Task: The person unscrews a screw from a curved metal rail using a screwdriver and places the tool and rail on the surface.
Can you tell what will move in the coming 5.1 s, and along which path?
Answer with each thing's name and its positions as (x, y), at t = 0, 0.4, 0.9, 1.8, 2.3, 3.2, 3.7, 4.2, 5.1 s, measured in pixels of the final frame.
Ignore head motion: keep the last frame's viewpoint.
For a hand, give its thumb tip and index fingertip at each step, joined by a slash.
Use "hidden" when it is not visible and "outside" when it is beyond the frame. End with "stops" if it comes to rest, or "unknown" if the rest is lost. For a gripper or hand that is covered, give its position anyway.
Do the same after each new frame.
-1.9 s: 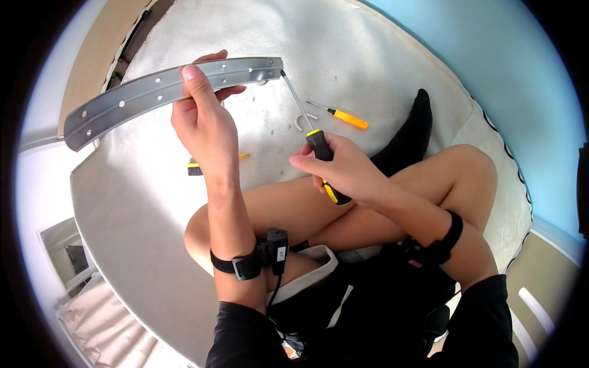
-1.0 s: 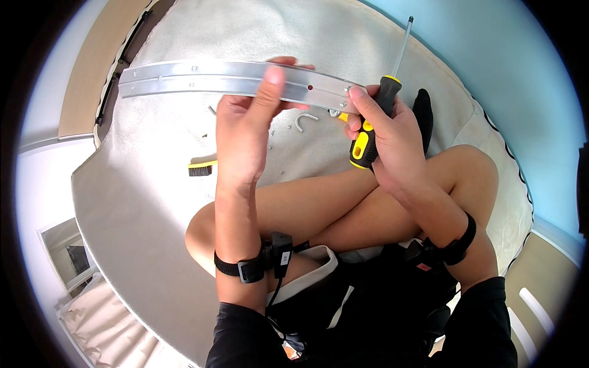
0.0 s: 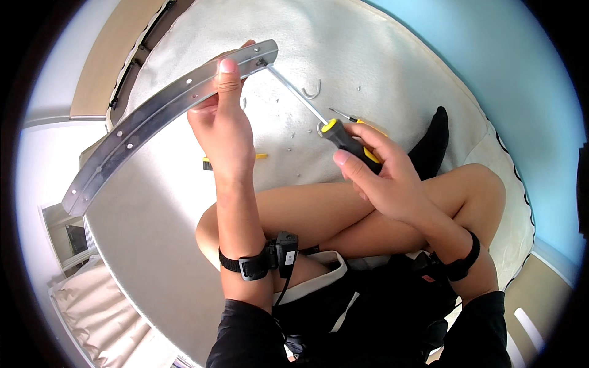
curved silver metal rail: (166, 104) (167, 103) (165, 104) (164, 105) (168, 109) (167, 117) (174, 126) (171, 138) (161, 129)
large black and yellow screwdriver: (335, 132) (338, 126) (338, 127) (344, 132) (347, 139) (346, 182) (350, 181) (355, 159) (342, 118)
small silver metal hook: hidden hidden hidden (246, 48) (234, 39) (219, 39) (217, 39) (224, 43) (217, 46)
left hand: (227, 60)/(245, 52) (235, 60)/(251, 52) (235, 61)/(248, 53) (237, 62)/(248, 59) (211, 70)/(226, 57) (173, 112)/(196, 62) (192, 111)/(201, 68) (217, 87)/(223, 61) (215, 64)/(222, 66)
right hand: (338, 158)/(336, 139) (341, 151)/(338, 139) (342, 152)/(339, 141) (355, 146)/(338, 158) (354, 167)/(350, 147) (387, 199)/(330, 187) (387, 198)/(329, 219) (356, 196)/(353, 167) (393, 131)/(375, 133)

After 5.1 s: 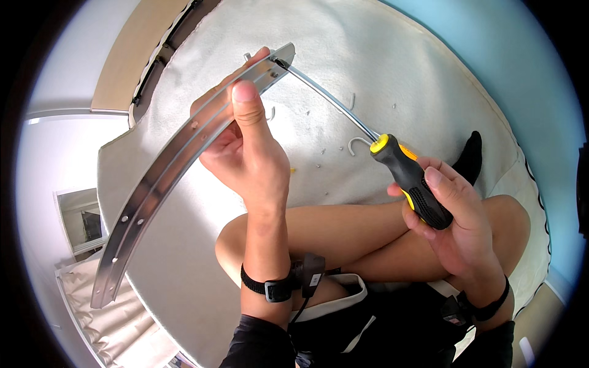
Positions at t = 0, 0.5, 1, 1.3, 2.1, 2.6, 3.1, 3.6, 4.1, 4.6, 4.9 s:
curved silver metal rail: (182, 149) (179, 161) (175, 152) (176, 152) (175, 151) (184, 156) (189, 158) (184, 153) (178, 137) (180, 131) (193, 125)
large black and yellow screwdriver: (382, 146) (390, 133) (383, 145) (381, 134) (366, 151) (375, 169) (378, 176) (380, 174) (372, 190) (385, 177) (383, 178)
small silver metal hook: (248, 57) (253, 60) (257, 62) (248, 64) (251, 64) (272, 60) (278, 62) (271, 63) hidden hidden hidden
left hand: (246, 78)/(253, 79) (254, 80)/(257, 75) (267, 77)/(275, 72) (257, 80)/(269, 80) (261, 79)/(270, 75) (280, 83)/(287, 77) (295, 87)/(300, 78) (284, 82)/(291, 75) (261, 77)/(270, 71) (252, 72)/(267, 67) (271, 74)/(286, 67)
right hand: (434, 167)/(415, 164) (434, 168)/(437, 141) (431, 163)/(404, 165) (423, 178)/(430, 143) (414, 170)/(379, 186) (402, 179)/(380, 206) (400, 186)/(375, 202) (394, 184)/(375, 197) (374, 206)/(375, 211) (389, 195)/(377, 202) (387, 195)/(376, 203)

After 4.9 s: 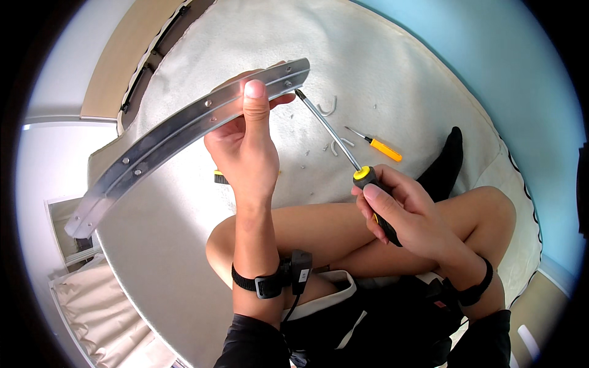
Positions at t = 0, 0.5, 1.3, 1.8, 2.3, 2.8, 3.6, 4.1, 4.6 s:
curved silver metal rail: (182, 130) (185, 142) (190, 139) (194, 152) (187, 139) (185, 142) (192, 152) (193, 153) (197, 144)
large black and yellow screwdriver: (363, 174) (364, 173) (367, 177) (364, 172) (364, 172) (364, 173) (367, 173) (372, 170) (379, 161)
small silver metal hook: hidden (276, 65) (286, 67) (280, 69) (274, 67) (274, 67) (286, 66) (291, 67) (295, 71)
left hand: (253, 81)/(267, 73) (265, 89)/(274, 69) (277, 91)/(287, 80) (283, 91)/(289, 82) (267, 88)/(276, 78) (269, 91)/(275, 81) (290, 93)/(291, 82) (300, 94)/(297, 83) (302, 93)/(302, 86)
right hand: (367, 190)/(357, 198) (368, 188)/(358, 196) (373, 186)/(358, 201) (381, 171)/(360, 202) (379, 172)/(364, 204) (380, 173)/(366, 206) (382, 172)/(364, 201) (380, 179)/(376, 193) (381, 177)/(387, 177)

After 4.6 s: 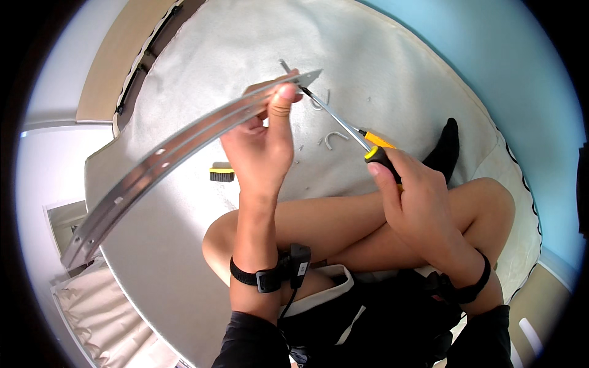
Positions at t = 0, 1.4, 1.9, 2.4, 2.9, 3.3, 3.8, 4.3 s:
curved silver metal rail: (189, 141) (172, 120) (175, 117) (173, 121) (178, 120) (172, 116) (200, 100) (198, 99)
large black and yellow screwdriver: (373, 154) (350, 148) (346, 156) (347, 162) (358, 170) (361, 171) (357, 180) (355, 181)
small silver metal hook: (284, 65) (261, 70) (268, 68) (273, 67) (289, 67) hidden hidden hidden
left hand: (292, 86)/(292, 80) (272, 80)/(270, 78) (281, 81)/(279, 79) (286, 81)/(288, 78) (296, 83)/(297, 81) (268, 74)/(270, 77) (263, 69)/(289, 77) (258, 70)/(279, 77)
right hand: (375, 169)/(382, 169) (386, 154)/(357, 168) (365, 171)/(357, 182) (362, 167)/(346, 188) (360, 169)/(357, 184) (364, 165)/(358, 190) (348, 185)/(352, 204) (346, 188)/(352, 205)

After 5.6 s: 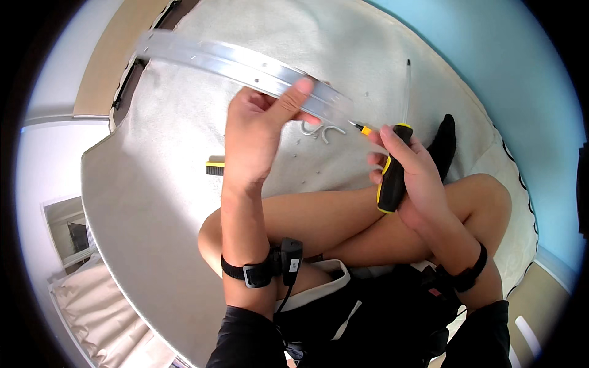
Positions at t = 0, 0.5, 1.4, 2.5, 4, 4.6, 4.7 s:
curved silver metal rail: (247, 67) (288, 67) (288, 59) (285, 75) (301, 99) (297, 110) (297, 110)
large black and yellow screwdriver: (402, 134) (404, 132) (399, 136) (381, 148) (445, 128) (456, 137) (455, 137)
left hand: (306, 80)/(310, 87) (360, 115)/(355, 95) (321, 87)/(337, 63) (258, 72)/(273, 77) (286, 81)/(302, 107) (254, 95)/(286, 111) (255, 96)/(286, 110)
right hand: (390, 127)/(384, 137) (380, 131)/(386, 136) (379, 133)/(379, 141) (379, 131)/(360, 149) (434, 107)/(426, 119) (451, 117)/(438, 146) (451, 117)/(438, 145)

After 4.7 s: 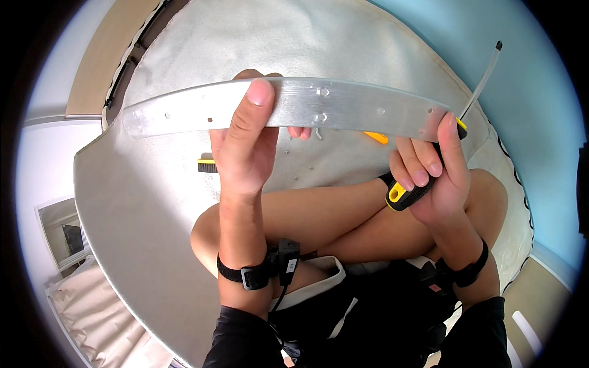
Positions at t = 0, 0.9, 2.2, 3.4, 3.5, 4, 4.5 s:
curved silver metal rail: (293, 102) (244, 68) (238, 83) (224, 78) (226, 78) stops
large black and yellow screwdriver: (455, 131) (398, 128) (356, 167) (352, 169) (351, 169) (355, 164) (378, 142)
left hand: (250, 87)/(282, 102) (227, 62)/(269, 52) (222, 67)/(283, 56) (208, 64)/(265, 50) (212, 64)/(270, 50) (218, 66)/(272, 51) (212, 64)/(271, 49)
right hand: (450, 111)/(438, 139) (398, 127)/(375, 135) (368, 157)/(340, 185) unknown

